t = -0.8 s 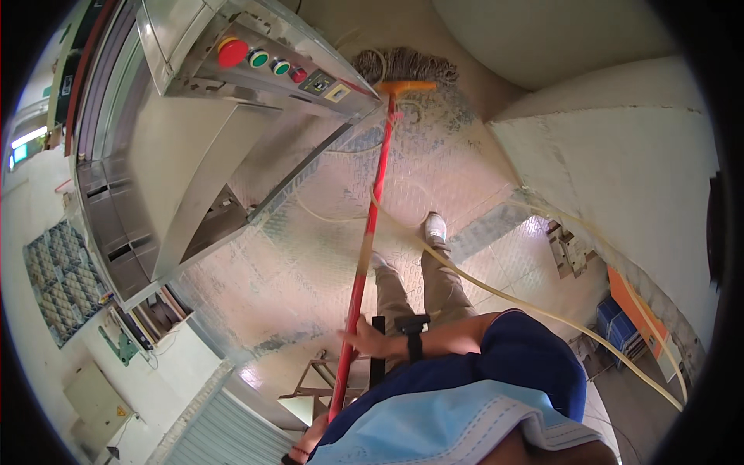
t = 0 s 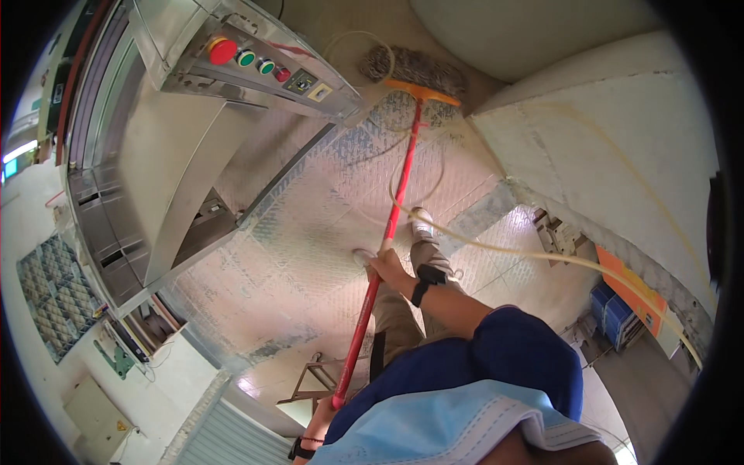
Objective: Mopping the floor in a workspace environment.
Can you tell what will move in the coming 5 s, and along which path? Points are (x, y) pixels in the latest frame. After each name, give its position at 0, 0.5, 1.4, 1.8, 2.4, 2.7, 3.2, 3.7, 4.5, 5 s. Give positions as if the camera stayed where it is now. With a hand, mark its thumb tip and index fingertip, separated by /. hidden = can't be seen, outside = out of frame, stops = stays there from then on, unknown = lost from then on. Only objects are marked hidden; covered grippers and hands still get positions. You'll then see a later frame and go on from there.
red-handled mop with orange head: (402, 186) (414, 190) (368, 121) (452, 158) (486, 197) (492, 213) (500, 280) (486, 354) (498, 357) (480, 381)
long yellowish hose: (430, 223) (430, 223) (430, 223) (430, 223) (430, 223) (430, 223) (430, 223) (485, 202) (450, 175) (496, 256)
left hand: (355, 401)/(350, 404) (351, 387)/(345, 383) (424, 297)/(420, 306) (382, 291)/(385, 288) (388, 275)/(386, 274) (379, 285)/(378, 283) (365, 302)/(366, 299) (487, 270)/(502, 253) (458, 235)/(465, 224) unknown
right hand: (373, 257)/(377, 252) (388, 238)/(392, 236) (373, 144)/(375, 148) (482, 245)/(484, 254) (507, 357)/(520, 343) (506, 380)/(520, 367) (495, 417)/(508, 406) outside/(485, 461) (452, 456)/(464, 447) outside/(424, 464)

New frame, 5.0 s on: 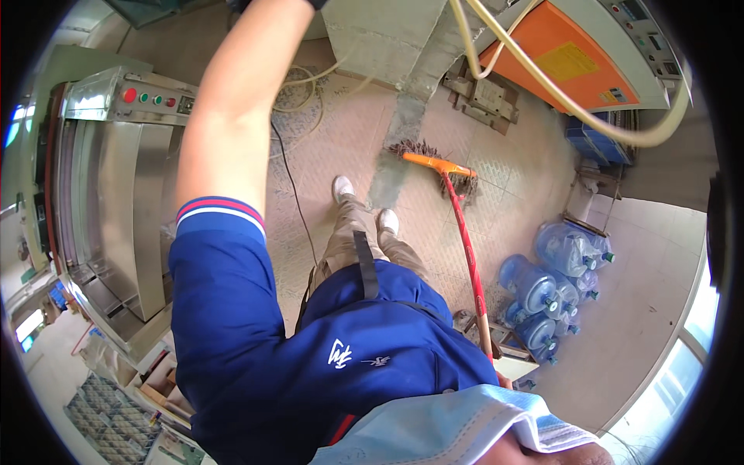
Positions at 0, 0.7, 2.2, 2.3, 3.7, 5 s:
red-handled mop with orange head: (462, 227) (398, 230) (219, 63) (217, 60) (156, 61) (157, 35)
long yellowish hose: (312, 79) (310, 100) stops
left hand: outside (248, 172)/(244, 159) (112, 88)/(98, 89) (114, 86)/(99, 88) (119, 82)/(106, 100) (111, 110)/(105, 102)
right hand: (485, 378)/(483, 372) (522, 369)/(515, 359) (292, 65)/(299, 68) (286, 59)/(293, 62) (184, 58)/(190, 58) (177, 36)/(180, 40)

